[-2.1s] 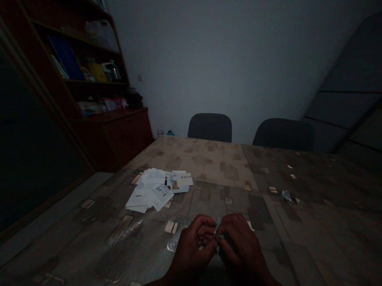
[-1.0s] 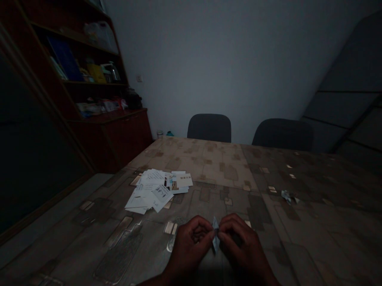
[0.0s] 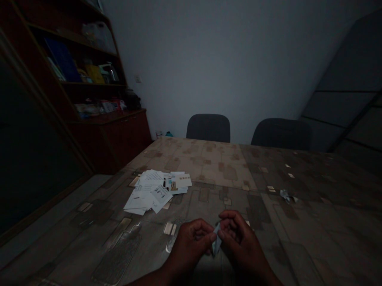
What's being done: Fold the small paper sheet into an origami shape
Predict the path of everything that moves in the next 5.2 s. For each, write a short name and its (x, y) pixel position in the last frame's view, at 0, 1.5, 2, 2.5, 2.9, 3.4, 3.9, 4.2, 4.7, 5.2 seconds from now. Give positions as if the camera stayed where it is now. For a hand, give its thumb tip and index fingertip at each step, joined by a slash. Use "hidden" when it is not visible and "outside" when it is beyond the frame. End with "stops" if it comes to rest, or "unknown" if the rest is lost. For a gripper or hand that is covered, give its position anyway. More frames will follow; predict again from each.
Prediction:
small folded origami paper: (216, 239) (213, 231) (215, 238) (217, 237) (218, 243) (218, 247) (219, 246) (219, 247) (216, 246) (217, 250)
left hand: (219, 233)/(212, 240) (217, 225)/(208, 231) (216, 223)/(211, 236) (219, 227)/(213, 235) (222, 234)/(212, 240) (221, 239)/(211, 244) (221, 233)/(212, 241) (222, 233)/(214, 239) (217, 238)/(210, 243) (218, 241)/(211, 248)
right hand: (218, 230)/(220, 219) (217, 232)/(219, 239) (217, 231)/(223, 236) (218, 228)/(224, 235) (221, 225)/(220, 236) (216, 231)/(222, 239) (219, 230)/(224, 238) (220, 230)/(224, 238) (218, 234)/(220, 239) (219, 233)/(220, 240)

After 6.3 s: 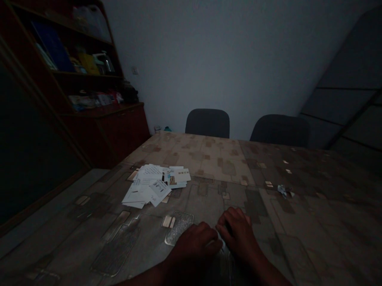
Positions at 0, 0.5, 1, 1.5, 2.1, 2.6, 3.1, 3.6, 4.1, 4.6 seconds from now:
small folded origami paper: (221, 241) (221, 238) (221, 239) (220, 233) (219, 235) stops
left hand: (213, 246)/(219, 246) (217, 260)/(221, 254) (218, 260)/(223, 254) (218, 256)/(223, 247) (215, 254)/(220, 248) (217, 259)/(222, 247) (215, 260)/(220, 252) (212, 260)/(216, 255) (213, 275)/(220, 252) (212, 265)/(221, 255)
right hand: (220, 226)/(220, 229) (219, 224)/(221, 224) (219, 227)/(221, 225) (224, 218)/(223, 220) (219, 224)/(218, 225) (218, 216)/(219, 223) (219, 222)/(216, 221) (222, 237)/(219, 229) (224, 236)/(220, 229) (221, 233)/(220, 228)

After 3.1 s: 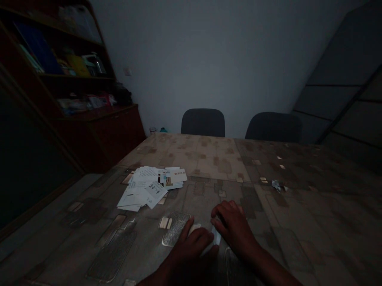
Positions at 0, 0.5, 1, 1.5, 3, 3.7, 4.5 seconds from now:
small folded origami paper: (215, 236) (215, 235) (216, 235) (216, 236) (215, 246) (217, 252) (217, 246)
left hand: (213, 258)/(218, 250) (211, 258)/(214, 253) (212, 273)/(218, 250) (211, 264)/(219, 253) (211, 252)/(208, 264) (214, 264)/(207, 270) (216, 260)/(214, 265)
right hand: (216, 220)/(214, 219) (220, 235)/(217, 227) (222, 234)/(218, 227) (219, 231)/(217, 226) (217, 245)/(218, 241) (216, 242)/(218, 238) (221, 244)/(219, 237)

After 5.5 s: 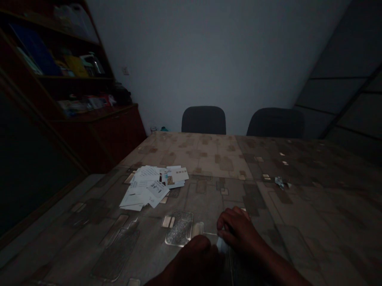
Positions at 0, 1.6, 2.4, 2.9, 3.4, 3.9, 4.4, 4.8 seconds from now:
small folded origami paper: (221, 245) (222, 248) (217, 228) (219, 231) (221, 220) (218, 216) (216, 221) (213, 215)
right hand: (222, 235)/(219, 231) (226, 236)/(225, 239) (224, 214)/(223, 218) (221, 215)/(225, 226) (224, 210)/(227, 219) (222, 216)/(228, 223) (218, 221)/(224, 228) (222, 214)/(223, 220)

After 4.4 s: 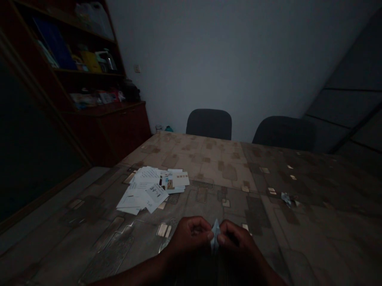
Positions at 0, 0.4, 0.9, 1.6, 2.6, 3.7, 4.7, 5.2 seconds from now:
left hand: (217, 234)/(209, 238) (214, 223)/(206, 230) (215, 225)/(208, 233) (214, 232)/(207, 229) (210, 239)/(208, 239) (209, 232)/(206, 230) (211, 231)/(209, 233) (210, 237)/(213, 241)
right hand: (217, 236)/(223, 244) (221, 229)/(222, 235) (219, 234)/(217, 229) (219, 231)/(218, 223) (218, 232)/(219, 227) (215, 234)/(217, 220) (215, 237)/(217, 218) (214, 238)/(217, 219)

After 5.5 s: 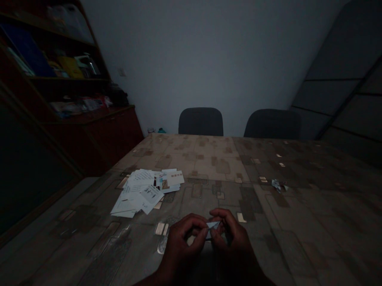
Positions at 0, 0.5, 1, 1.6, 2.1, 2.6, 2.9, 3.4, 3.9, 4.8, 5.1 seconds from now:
small folded origami paper: (212, 228) (207, 230) (211, 231) (211, 230) (210, 233) (220, 242) (221, 243) (221, 244) (221, 244) (218, 248) (220, 245)
left hand: (204, 229)/(208, 235) (204, 232)/(207, 226) (204, 233)/(207, 228) (207, 230)/(208, 235) (207, 232)/(205, 238) (211, 249)/(218, 247) (211, 261)/(218, 254) (213, 264)/(217, 265) (215, 266)/(218, 263) (212, 279)/(213, 275) (216, 276)/(217, 272)
right hand: (212, 232)/(210, 218) (214, 229)/(213, 233) (215, 230)/(212, 230) (214, 230)/(214, 228) (215, 226)/(217, 230) (224, 234)/(223, 238) (224, 235)/(220, 232) (221, 234)/(220, 233) (221, 231)/(221, 231) (219, 241)/(219, 233) (222, 231)/(221, 232)

